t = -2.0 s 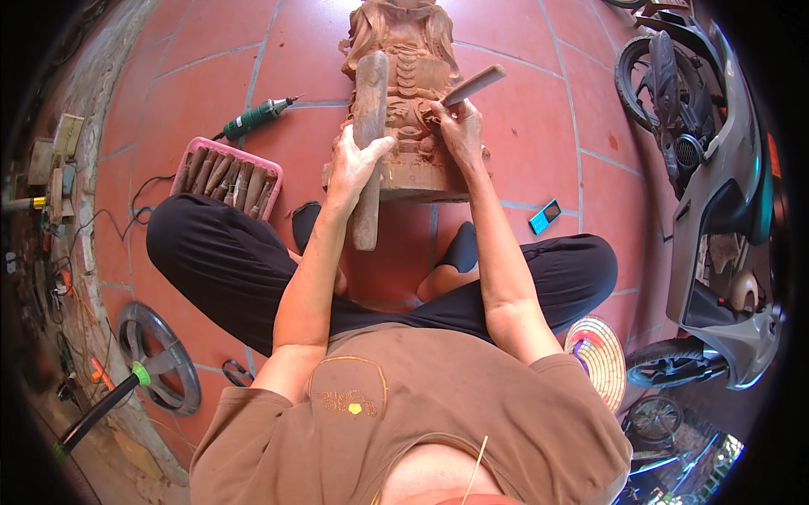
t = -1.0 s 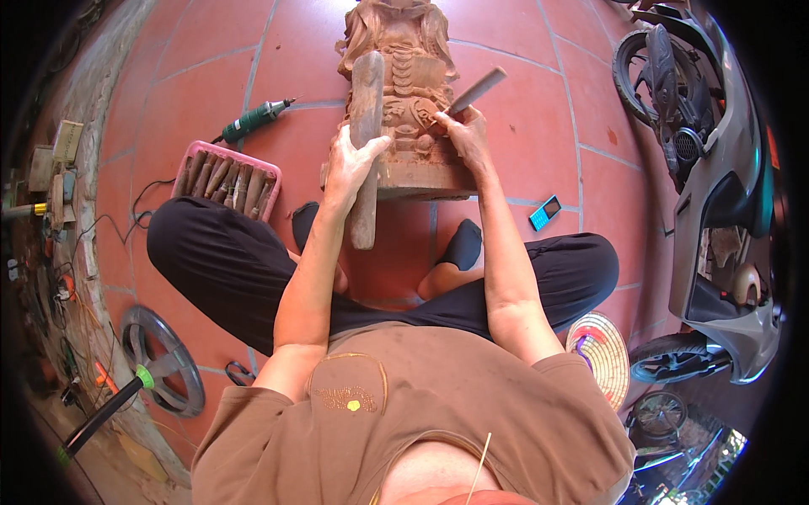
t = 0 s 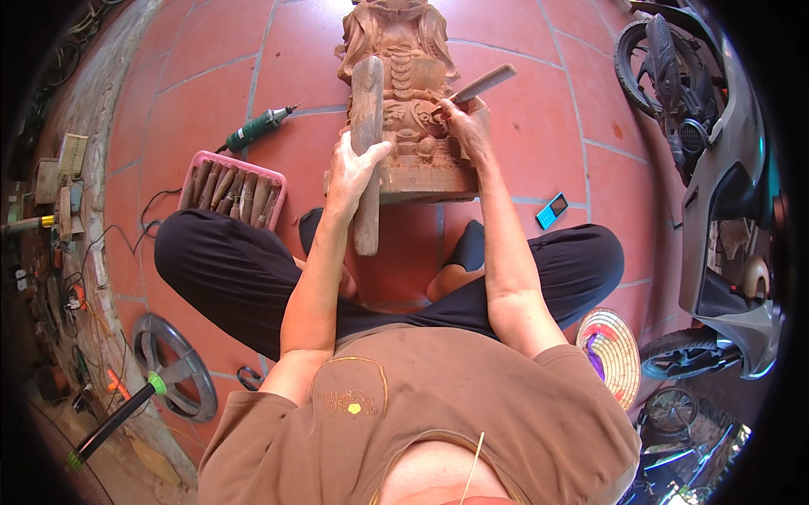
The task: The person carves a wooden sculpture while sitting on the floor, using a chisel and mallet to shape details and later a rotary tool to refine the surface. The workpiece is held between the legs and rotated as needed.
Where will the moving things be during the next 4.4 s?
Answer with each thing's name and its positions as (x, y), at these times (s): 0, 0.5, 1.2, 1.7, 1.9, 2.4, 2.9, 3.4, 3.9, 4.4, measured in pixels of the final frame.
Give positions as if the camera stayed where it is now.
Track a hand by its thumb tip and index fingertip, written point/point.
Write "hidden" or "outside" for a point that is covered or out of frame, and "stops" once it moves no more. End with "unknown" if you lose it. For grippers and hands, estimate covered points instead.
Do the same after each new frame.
flat wooden mallet: (367, 154) (365, 154) (361, 152) (332, 107) (341, 90) (360, 90) (351, 93) (344, 90) (345, 92) (336, 93)
carving chisel: (468, 93) (472, 91) (456, 82) (449, 76) (462, 76) (456, 82) (469, 86) (467, 86) (471, 90) (464, 87)
left hand: (390, 142)/(373, 132) (388, 142)/(371, 132) (386, 144)/(371, 140) (358, 114)/(347, 90) (368, 99)/(355, 74) (388, 94)/(378, 82) (379, 93)/(369, 80) (367, 90)/(359, 78) (376, 95)/(364, 77) (361, 93)/(353, 81)

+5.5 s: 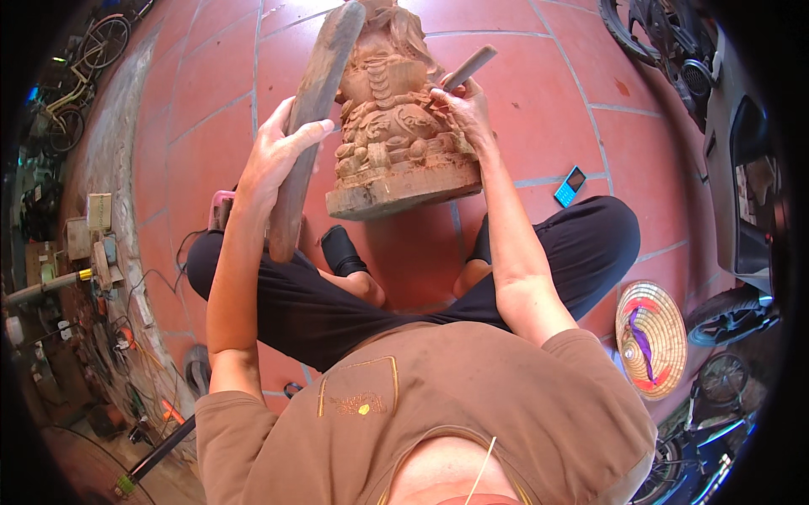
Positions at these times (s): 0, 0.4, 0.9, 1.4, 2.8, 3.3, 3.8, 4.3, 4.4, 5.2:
flat wooden mallet: (308, 129) (315, 131) (316, 134) (312, 132) (334, 122) (380, 111) (384, 108) (366, 114) (364, 114) (372, 105)
carving chisel: (456, 80) (449, 92) (451, 89) (445, 82) (442, 93) (433, 100) (436, 100) (445, 89) (448, 86) (435, 97)
left hand: (329, 121)/(321, 109) (340, 125)/(331, 107) (342, 126)/(333, 113) (340, 123)/(335, 105) (365, 122)/(354, 93) (392, 139)/(372, 89) (400, 134)/(382, 80) (381, 138)/(362, 88) (381, 140)/(363, 90) (391, 135)/(372, 78)
right hand: (433, 91)/(439, 82) (432, 105)/(436, 100) (430, 104)/(434, 98) (424, 98)/(431, 86) (426, 104)/(431, 94) (417, 109)/(426, 94) (419, 107)/(427, 94) (428, 105)/(432, 95) (428, 102)/(434, 91) (421, 108)/(423, 99)

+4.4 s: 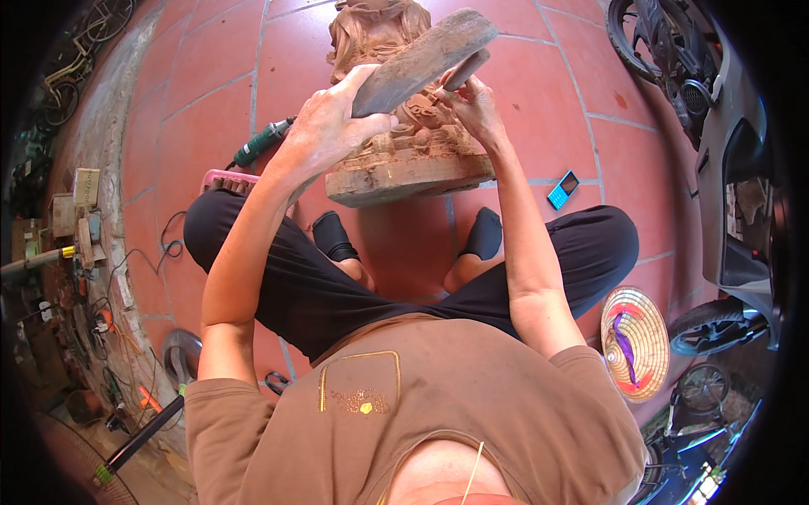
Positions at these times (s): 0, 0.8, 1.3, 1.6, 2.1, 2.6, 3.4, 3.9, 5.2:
flat wooden mallet: (378, 95) (388, 86) (372, 92) (380, 89) (388, 89) (361, 95) (372, 97) (382, 94) (332, 78)
carving chisel: (456, 80) (442, 88) (464, 87) (448, 87) (443, 90) (460, 78) (431, 92) (431, 95) (453, 66)
left hand: (394, 121)/(378, 72) (406, 116)/(391, 60) (391, 118)/(369, 70) (400, 118)/(381, 68) (405, 119)/(391, 63) (376, 120)/(359, 71) (389, 123)/(370, 70) (394, 121)/(385, 66) (338, 107)/(320, 66)
right hand: (435, 93)/(442, 83) (427, 98)/(429, 90) (445, 102)/(448, 92) (431, 98)/(436, 88) (428, 101)/(431, 88) (439, 91)/(445, 83) (419, 102)/(421, 92) (420, 101)/(422, 95) (433, 72)/(435, 67)

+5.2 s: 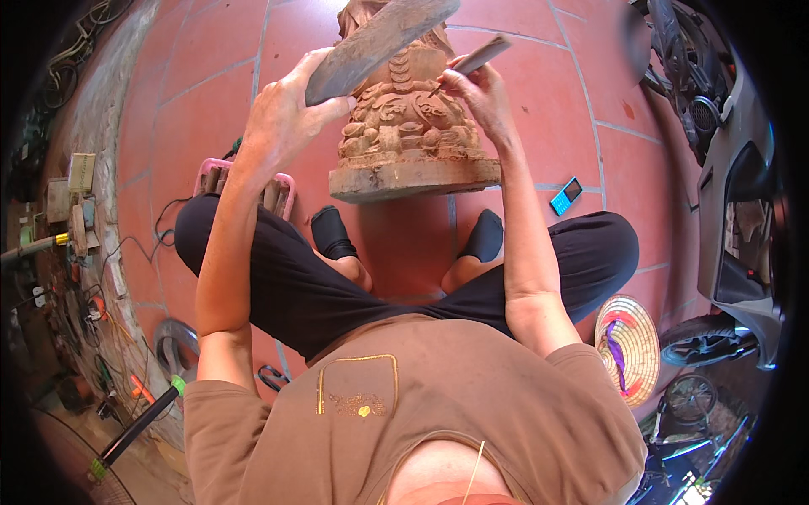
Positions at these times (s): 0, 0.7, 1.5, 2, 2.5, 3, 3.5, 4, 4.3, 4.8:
flat wooden mallet: (341, 72) (386, 62) (339, 52) (358, 55) (388, 48) (378, 48) (376, 68) (365, 69) (371, 77) (370, 76)
carving chisel: (466, 66) (417, 65) (427, 27) (349, 101) (392, 107) (362, 107) (353, 117) (347, 118) (357, 122) (354, 125)
conical straw hat with purple strap: (627, 351) (627, 351) (627, 351) (627, 351) (627, 351) (627, 351) (615, 349) (598, 350) stops
left hand: (347, 103)/(329, 58) (362, 104)/(359, 54) (350, 57)/(350, 32) (375, 83)/(368, 41) (407, 75)/(391, 36) (383, 74)/(385, 46) (378, 92)/(384, 64) (370, 91)/(373, 67) (381, 98)/(383, 73) (378, 102)/(379, 76)
right hand: (446, 71)/(448, 65) (410, 78)/(424, 67) (411, 48)/(422, 48) (333, 115)/(358, 99) (426, 126)/(438, 108) (508, 303)/(504, 295) (603, 332)/(600, 331) (588, 336)/(589, 337) stops

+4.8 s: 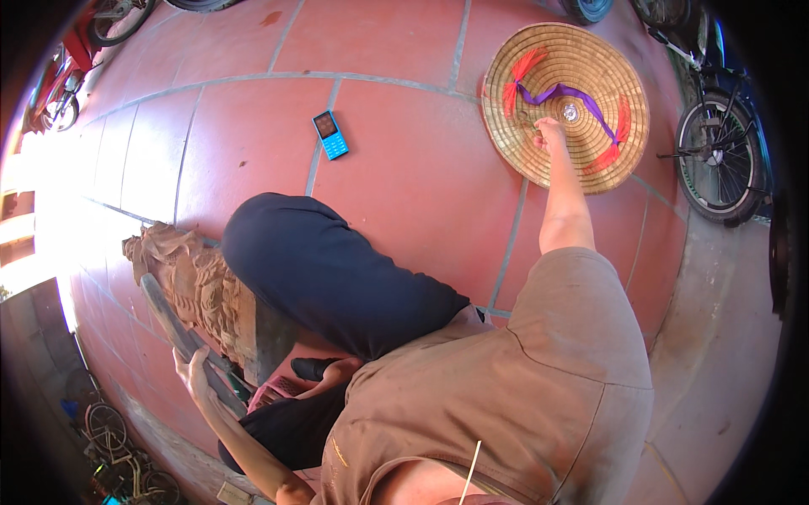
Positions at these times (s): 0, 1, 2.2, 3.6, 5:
flat wooden mallet: (187, 347) (184, 369) (173, 389) (191, 395) (185, 396)
carving chisel: (217, 362) (221, 381) (202, 383) (190, 315) (190, 327)
conical straw hat with purple strap: (565, 109) (542, 107) stops
left hand: (203, 347)/(189, 334) (199, 374)/(179, 356) (174, 379)/(157, 376) (207, 396)/(180, 389) (199, 396)/(171, 389)
right hand: (535, 123)/(535, 121) outside (187, 391)/(164, 362) (197, 334)/(186, 307) (199, 333)/(190, 326)

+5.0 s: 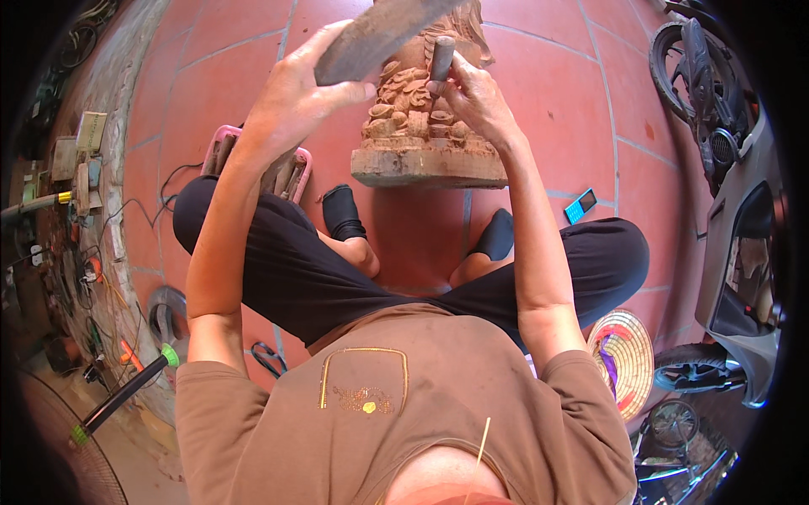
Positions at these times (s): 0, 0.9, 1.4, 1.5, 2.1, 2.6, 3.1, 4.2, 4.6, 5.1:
flat wooden mallet: (356, 57) (378, 71) (380, 75) (378, 67) (401, 101) (380, 74) (381, 81) (395, 92) (401, 87) (457, 77)
carving chisel: (440, 69) (453, 80) (443, 85) (442, 82) (461, 115) (462, 94) (452, 96) (455, 108) (452, 107) hidden
left hand: (370, 89)/(361, 28) (381, 107)/(376, 40) (381, 109)/(382, 43) (387, 105)/(387, 34) (383, 134)/(400, 70) (384, 115)/(379, 44) (378, 121)/(381, 54) (383, 129)/(398, 64) (393, 126)/(398, 63) (453, 105)/(460, 49)
right hand: (433, 83)/(439, 68) (444, 86)/(447, 75) (435, 94)/(437, 81) (433, 93)/(437, 79) (446, 112)/(453, 99) (447, 105)/(447, 92) (440, 109)/(443, 94) (437, 116)/(443, 105) (432, 117)/(438, 105) (445, 124)/(451, 108)

